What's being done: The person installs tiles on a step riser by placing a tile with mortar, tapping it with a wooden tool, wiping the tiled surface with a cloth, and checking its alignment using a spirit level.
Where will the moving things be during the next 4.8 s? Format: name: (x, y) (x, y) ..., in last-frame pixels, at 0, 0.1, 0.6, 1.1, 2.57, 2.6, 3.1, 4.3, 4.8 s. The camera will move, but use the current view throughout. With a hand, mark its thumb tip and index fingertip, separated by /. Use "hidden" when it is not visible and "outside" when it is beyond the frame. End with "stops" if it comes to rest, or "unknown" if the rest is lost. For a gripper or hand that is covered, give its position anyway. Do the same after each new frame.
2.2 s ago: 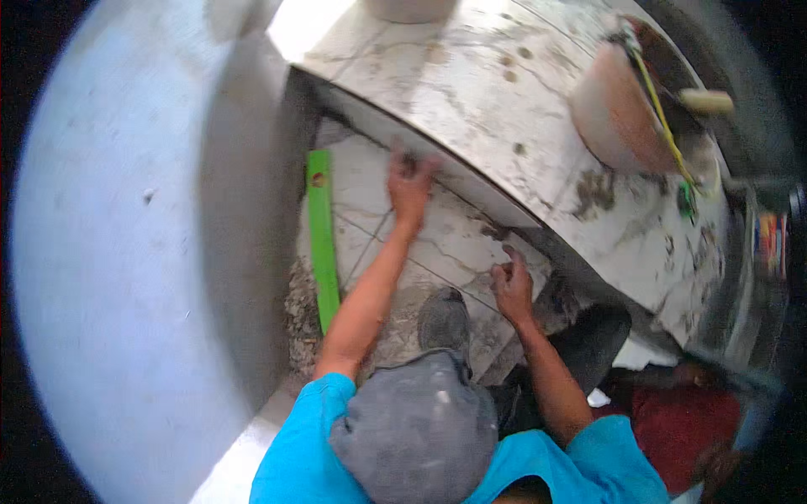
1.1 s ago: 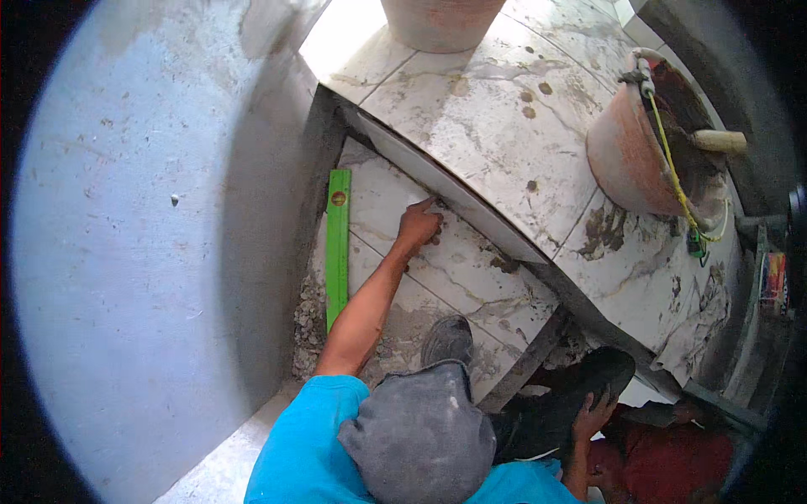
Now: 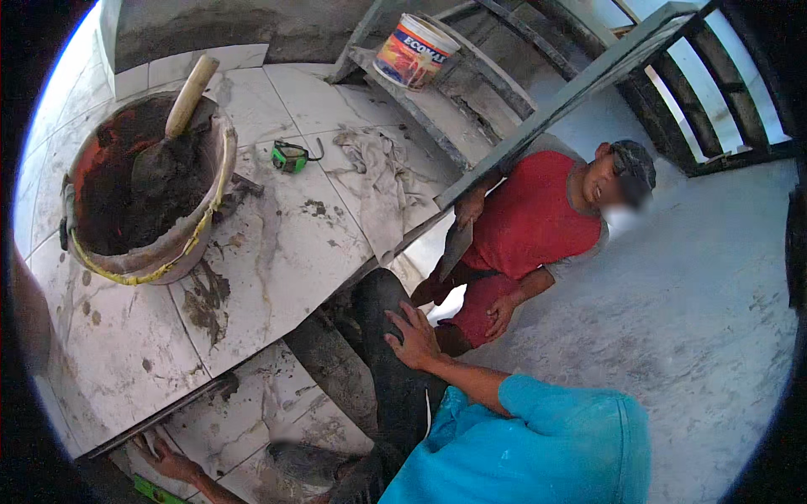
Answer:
left hand: (154, 433)/(132, 440) (137, 442)/(125, 441) (123, 444)/(90, 456) (136, 451)/(118, 453) (280, 421)/(256, 402) (297, 419)/(272, 396) (269, 449)/(251, 423) (148, 490)/(132, 473) (112, 449)/(100, 444)
right hand: (389, 337)/(391, 313) (391, 337)/(393, 312) (393, 322)/(391, 301) (395, 324)/(394, 302) (328, 394)/(321, 386) (329, 392)/(326, 386) (378, 337)/(366, 316) (323, 355)/(319, 341) (231, 375)/(239, 365)

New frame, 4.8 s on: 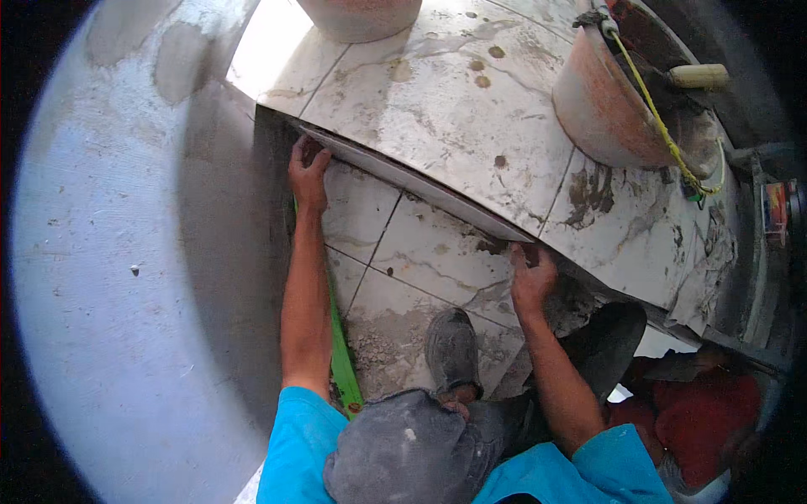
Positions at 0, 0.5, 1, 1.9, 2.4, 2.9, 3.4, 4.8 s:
long marble-patterned tile: (414, 185) (407, 199) (440, 236) (502, 234) (499, 230) (502, 226) (503, 230) (493, 242)
left hand: (327, 150)/(316, 136) (329, 166)/(306, 147) (358, 195)/(338, 171) (410, 184)/(402, 175) (438, 212)/(387, 175) (512, 234)/(446, 203) (513, 233)/(446, 201) (525, 251)/(471, 205)
right hand: (516, 245)/(524, 246) (511, 264)/(518, 254) (545, 299)/(549, 288) (587, 285)/(591, 287) (583, 283)/(587, 285) (584, 278)/(586, 282) (587, 276)/(583, 279) (612, 353)/(635, 339)

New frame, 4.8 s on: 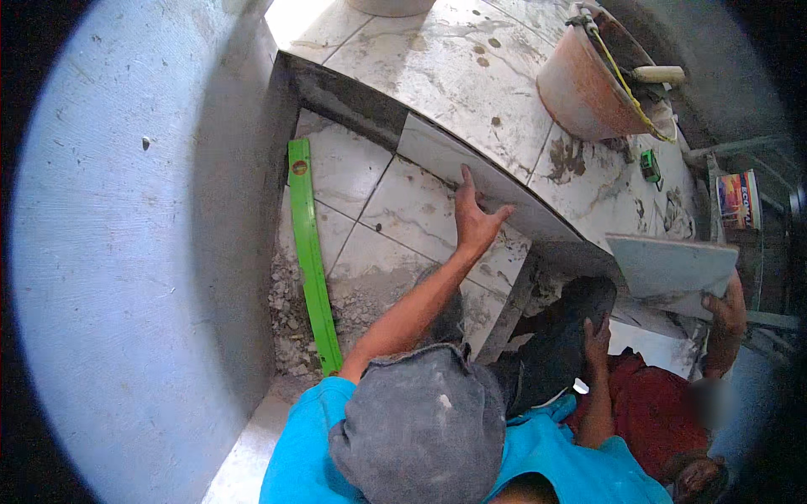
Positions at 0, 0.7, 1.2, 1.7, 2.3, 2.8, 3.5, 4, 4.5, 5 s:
long marble-patterned tile: (489, 186) (470, 183) stops
short marble-patterned tile: (672, 272) (672, 272) (557, 207) (380, 128) (359, 110) (353, 99) stops
left hand: (509, 209)/(461, 166) (468, 214)/(450, 190) (494, 202)/(473, 170) (334, 112)/(315, 125) (347, 86)/(322, 100) (353, 80)/(321, 92) (356, 73)/(318, 84) (354, 72)/(323, 83) (349, 73)/(322, 84) (352, 73)/(317, 78)
right hand: (586, 318)/(607, 306) (590, 315)/(605, 305) (617, 251)/(617, 221) (421, 174)/(428, 169) (393, 144)/(403, 142) (381, 143)/(396, 142) (432, 189)/(435, 176) (586, 325)/(601, 313) (582, 322)/(599, 315) (585, 321)/(603, 309)

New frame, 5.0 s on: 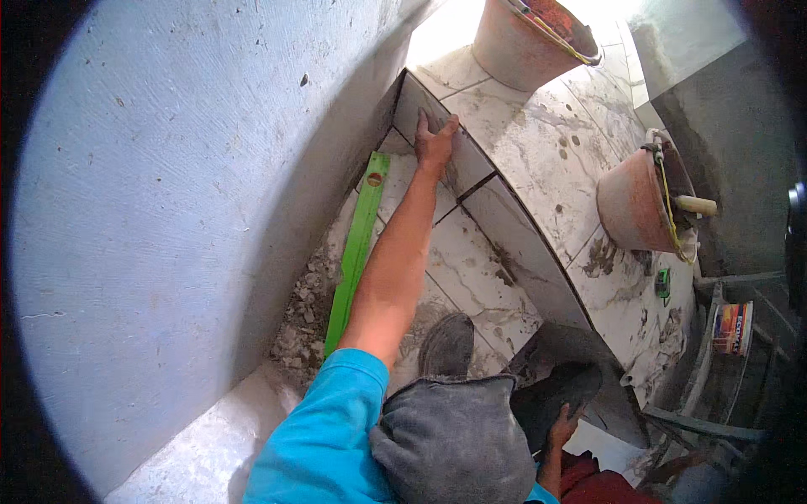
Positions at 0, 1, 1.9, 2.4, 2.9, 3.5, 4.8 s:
left hand: (456, 118)/(419, 107) (468, 133)/(433, 125) (494, 170)/(467, 148) (494, 172)/(470, 152) (461, 189)/(463, 163) (434, 169)/(441, 147) (521, 430)/(508, 467)

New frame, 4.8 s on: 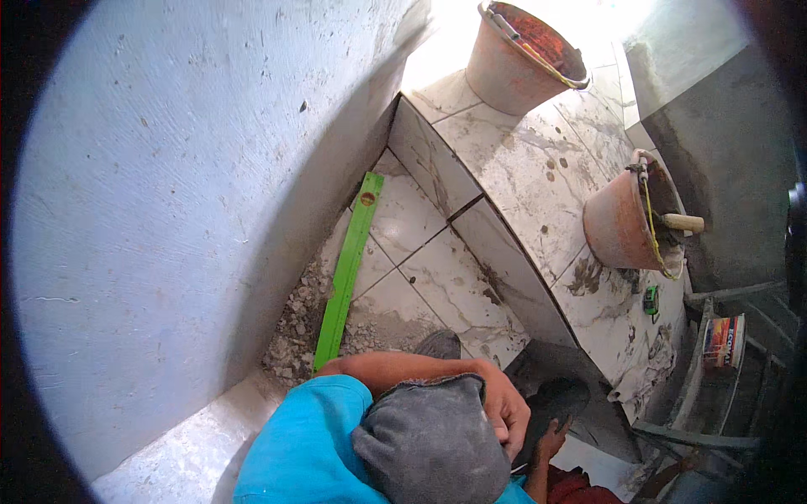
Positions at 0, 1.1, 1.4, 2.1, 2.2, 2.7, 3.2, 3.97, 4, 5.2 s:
short marble-patterned tile: (432, 157) (432, 157) (432, 157) (443, 159) (444, 157) (444, 161) (436, 164) (402, 157) (402, 156) (402, 176)
left hand: (499, 438)/(489, 475) (504, 435)/(496, 453) (508, 352)/(531, 352) (428, 122)/(400, 106) (431, 117)/(403, 117) (427, 115)/(401, 115) (428, 116)/(412, 117) (398, 111)/(386, 117) (398, 111)/(385, 116) (402, 150)/(381, 123)
right hand: (556, 418)/(569, 415) (556, 420)/(569, 414) (559, 418)/(571, 416) (564, 420)/(578, 419) (563, 420)/(575, 419) (561, 421)/(573, 421) (551, 424)/(566, 421) (475, 378)/(530, 324) (478, 383)/(541, 333) (542, 424)/(565, 417)

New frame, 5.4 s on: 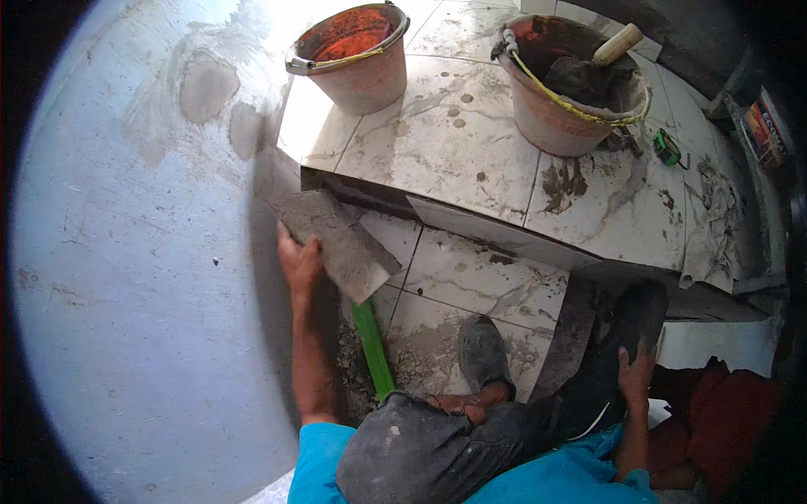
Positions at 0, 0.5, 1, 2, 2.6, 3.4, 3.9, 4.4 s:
short marble-patterned tile: (334, 242) (384, 267) (453, 274) (558, 290) (552, 290) (614, 308) (717, 241) (716, 230)
left hand: (314, 236)/(294, 214) (331, 278)/(316, 234) (404, 282)/(394, 237) (517, 310)/(525, 286) (513, 322)/(515, 295) (545, 355)/(556, 303) (452, 285)/(457, 272) (419, 233)/(403, 223)
right hand: (624, 350)/(642, 334) (487, 298)/(470, 297) (527, 313)/(523, 302) (605, 321)/(609, 298) (580, 333)/(603, 288) (647, 339)/(643, 323) (732, 258)/(726, 257) (730, 246)/(725, 248)

